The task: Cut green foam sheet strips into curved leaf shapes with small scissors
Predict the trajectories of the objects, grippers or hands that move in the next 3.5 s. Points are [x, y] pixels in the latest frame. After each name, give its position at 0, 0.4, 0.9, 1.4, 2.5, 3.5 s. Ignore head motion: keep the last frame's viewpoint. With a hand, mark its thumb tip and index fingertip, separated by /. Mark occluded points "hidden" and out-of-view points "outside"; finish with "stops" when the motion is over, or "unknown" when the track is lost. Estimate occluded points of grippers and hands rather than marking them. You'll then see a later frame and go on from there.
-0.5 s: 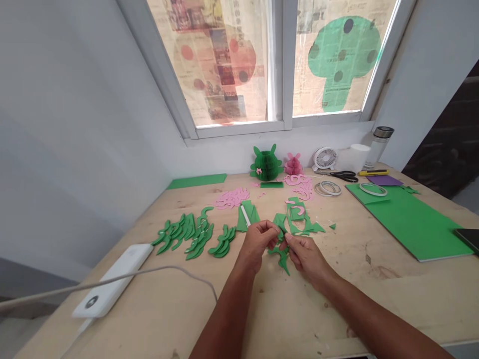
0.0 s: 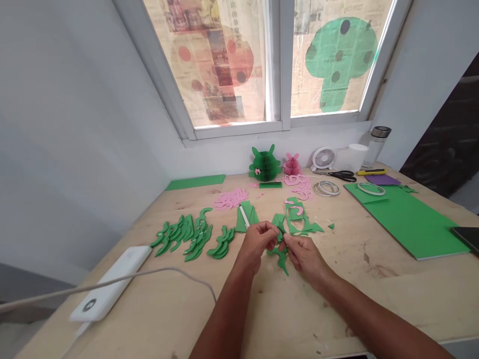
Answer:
small scissors: [284, 236] [296, 226] [321, 220] [318, 220] [311, 218] [310, 219]
left hand: [280, 234]/[277, 237] [277, 228]/[273, 231] [284, 237]/[282, 235] [283, 249]/[282, 249] [284, 241]/[282, 239] [282, 229]/[281, 236]
right hand: [285, 233]/[281, 252] [299, 221]/[292, 235] [324, 211]/[311, 220] [321, 212]/[310, 221] [303, 218]/[306, 228] [299, 222]/[307, 231]

